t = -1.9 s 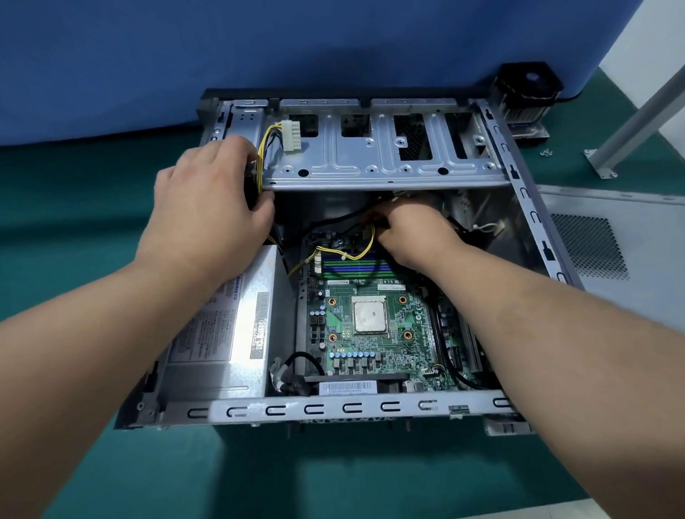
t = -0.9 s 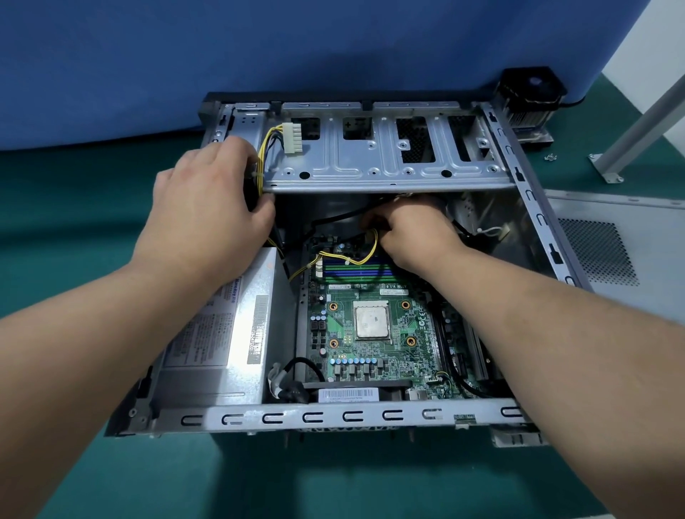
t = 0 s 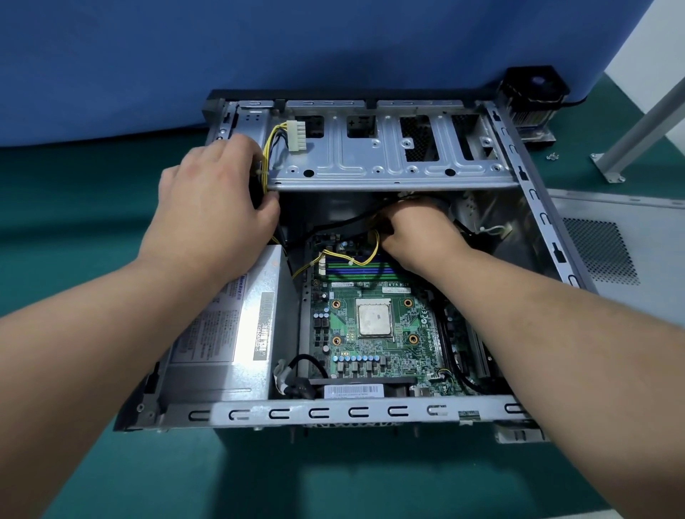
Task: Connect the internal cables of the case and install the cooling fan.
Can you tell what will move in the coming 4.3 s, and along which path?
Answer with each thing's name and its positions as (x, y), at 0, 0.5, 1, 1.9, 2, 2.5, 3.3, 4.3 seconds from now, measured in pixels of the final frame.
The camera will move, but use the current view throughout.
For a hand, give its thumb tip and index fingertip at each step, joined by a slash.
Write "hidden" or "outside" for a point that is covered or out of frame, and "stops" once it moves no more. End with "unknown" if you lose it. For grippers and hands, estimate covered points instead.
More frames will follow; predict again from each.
multicolored power cable bundle with white connector: (272, 137) (273, 136) (273, 137) (273, 136) (272, 137) (272, 138) (290, 159) (371, 279)
left hand: (269, 187)/(254, 165) (269, 188)/(254, 165) (271, 188)/(256, 167) (270, 188)/(256, 168) (270, 188)/(256, 169) (271, 188)/(254, 164) (271, 189)/(273, 169) (297, 189)/(299, 163)
right hand: (386, 232)/(370, 221) (394, 237)/(379, 235) (399, 244)/(412, 246) (398, 249)/(399, 251) (399, 254)/(392, 248) (403, 262)/(384, 237) (400, 228)/(388, 231) (441, 279)/(432, 272)

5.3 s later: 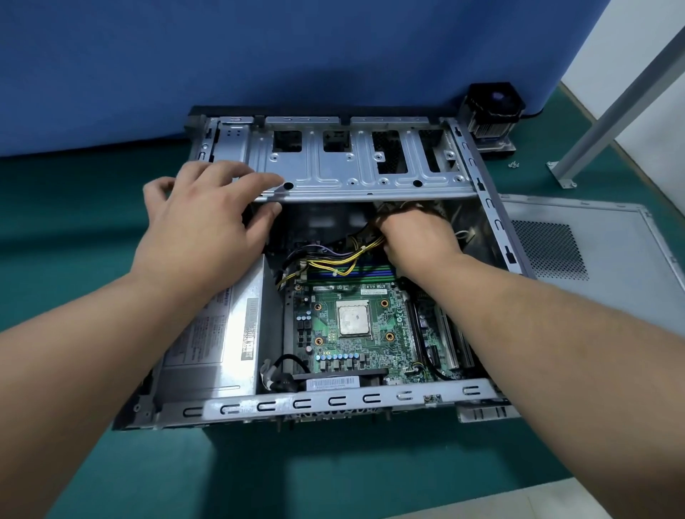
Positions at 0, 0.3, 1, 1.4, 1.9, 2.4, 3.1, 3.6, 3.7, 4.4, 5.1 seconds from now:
multicolored power cable bundle with white connector: (340, 255) (339, 255) (340, 254) (338, 256) (336, 264) (334, 268) (344, 259) stops
left hand: (271, 199)/(272, 175) (266, 200)/(267, 170) (262, 201)/(265, 173) (259, 201)/(265, 174) (255, 204)/(266, 176) (283, 214)/(289, 185) (279, 219)/(287, 191) (299, 219)/(260, 254) (302, 227)/(258, 266) (286, 282)/(265, 297) (350, 129)/(345, 116)
right hand: (398, 239)/(381, 230) (393, 237)/(379, 230) (390, 239)/(369, 231) (406, 248)/(384, 242) (407, 256)/(392, 256) (390, 270)/(377, 261) (441, 258)/(431, 262) (488, 262)/(479, 182) (488, 262)/(497, 172) (501, 265)/(511, 180) (498, 151)/(490, 155)

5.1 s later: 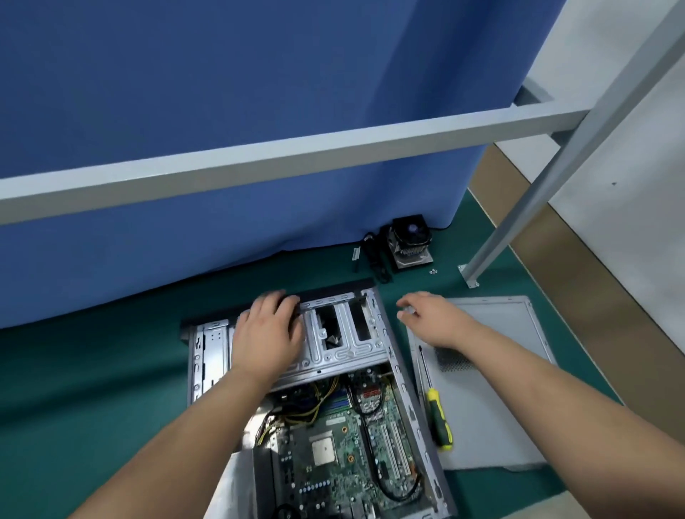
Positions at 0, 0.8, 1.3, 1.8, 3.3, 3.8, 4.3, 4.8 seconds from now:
black SATA cable with white tag: (374, 255) (372, 257) (393, 288) (405, 283) (282, 273) (270, 342) (283, 351) (297, 357)
left hand: (299, 318)/(295, 301) (307, 305)/(300, 287) (310, 307)/(299, 286) (344, 306)/(343, 291) (263, 338)/(286, 347) (271, 363)/(290, 352) (290, 363)/(296, 360) (303, 364)/(308, 361)
right hand: (398, 313)/(399, 304) (389, 294)/(377, 284) (399, 312)/(398, 309) (415, 300)/(426, 293) (343, 262)/(344, 239) (332, 309)/(324, 296) (316, 394)/(307, 397) (303, 413)/(307, 413)

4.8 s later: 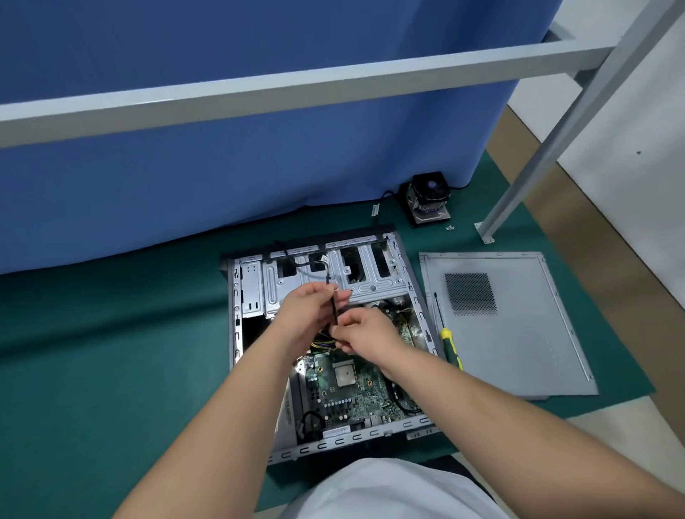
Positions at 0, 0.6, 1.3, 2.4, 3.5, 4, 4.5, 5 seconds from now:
black SATA cable with white tag: (327, 278) (321, 281) (324, 285) (349, 286) (325, 285) stops
left hand: (331, 289)/(335, 288) (324, 275)/(319, 271) (315, 287)/(309, 272) (293, 335)/(292, 304) stops
right hand: (331, 330)/(334, 331) (347, 338)/(343, 338) (352, 342)/(354, 340) (352, 335)/(356, 336) (345, 316)/(337, 310) (345, 315)/(338, 308) (353, 318)/(349, 323) (343, 344)/(348, 339)

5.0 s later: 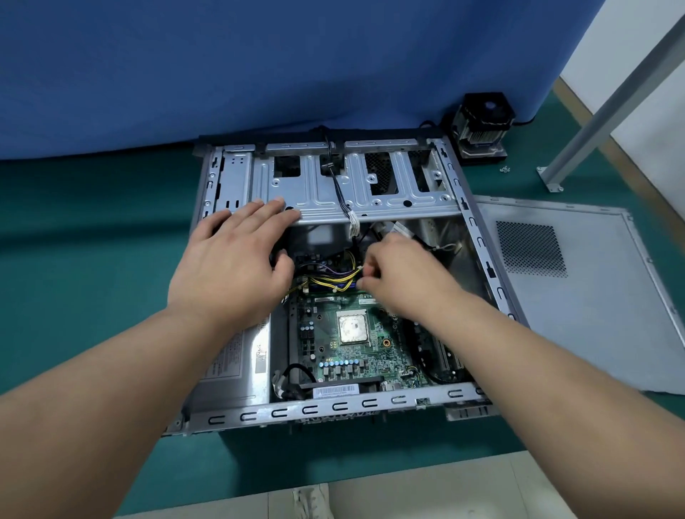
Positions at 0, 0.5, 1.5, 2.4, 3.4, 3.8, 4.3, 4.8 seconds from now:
multicolored power cable bundle with white connector: (334, 278) (312, 269) (368, 253) (315, 211) stops
black SATA cable with white tag: (340, 198) (340, 198) (340, 198) (340, 198) (332, 168) (291, 180) (269, 141) (256, 152)
left hand: (280, 250)/(292, 208) (281, 250)/(293, 208) (281, 252)/(292, 208) (287, 253)/(292, 210) (348, 138)/(349, 119) (271, 98)/(293, 105) (279, 139)/(286, 113) (199, 88)/(254, 107)
right hand: (358, 280)/(365, 273) (332, 268)/(328, 262) (334, 299)/(326, 284) (442, 250)/(426, 191) (449, 243)/(429, 177) (440, 242)/(426, 180) (280, 166)/(286, 187) (292, 185)/(290, 192)

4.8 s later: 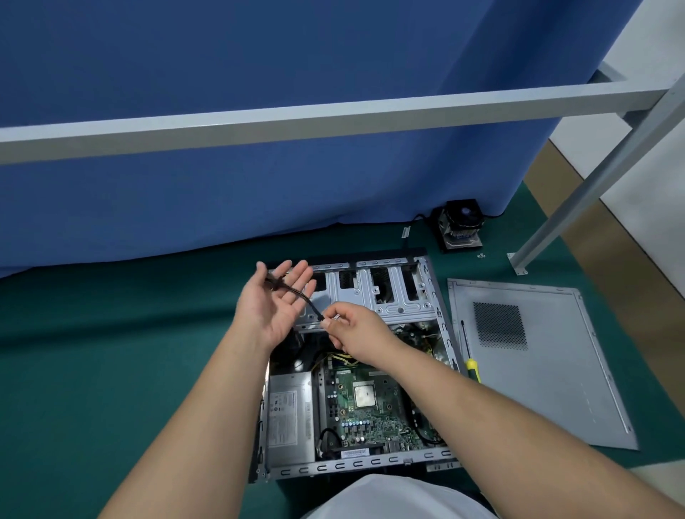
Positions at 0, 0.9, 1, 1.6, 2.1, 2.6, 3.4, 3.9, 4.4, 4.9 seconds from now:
black SATA cable with white tag: (301, 296) (297, 317) (296, 316) (279, 310) (222, 308) (230, 317) (235, 307) (215, 311) (227, 318) (227, 318)
left hand: (267, 262)/(298, 265) (292, 288)/(303, 281) (292, 287)/(304, 279) (257, 281)/(267, 276) (176, 290)/(185, 284) (221, 307)/(190, 324) (248, 309)/(232, 310) (256, 315)/(258, 303) (351, 286)/(347, 267) (383, 255)/(375, 251)
right hand: (324, 320)/(323, 327) (332, 346)/(330, 350) (331, 346)/(328, 351) (324, 337)/(322, 340) (389, 315)/(382, 293) (411, 336)/(404, 290) (411, 340)/(404, 290) (413, 345)/(407, 296) (426, 308)/(422, 287) (458, 242)/(463, 235)

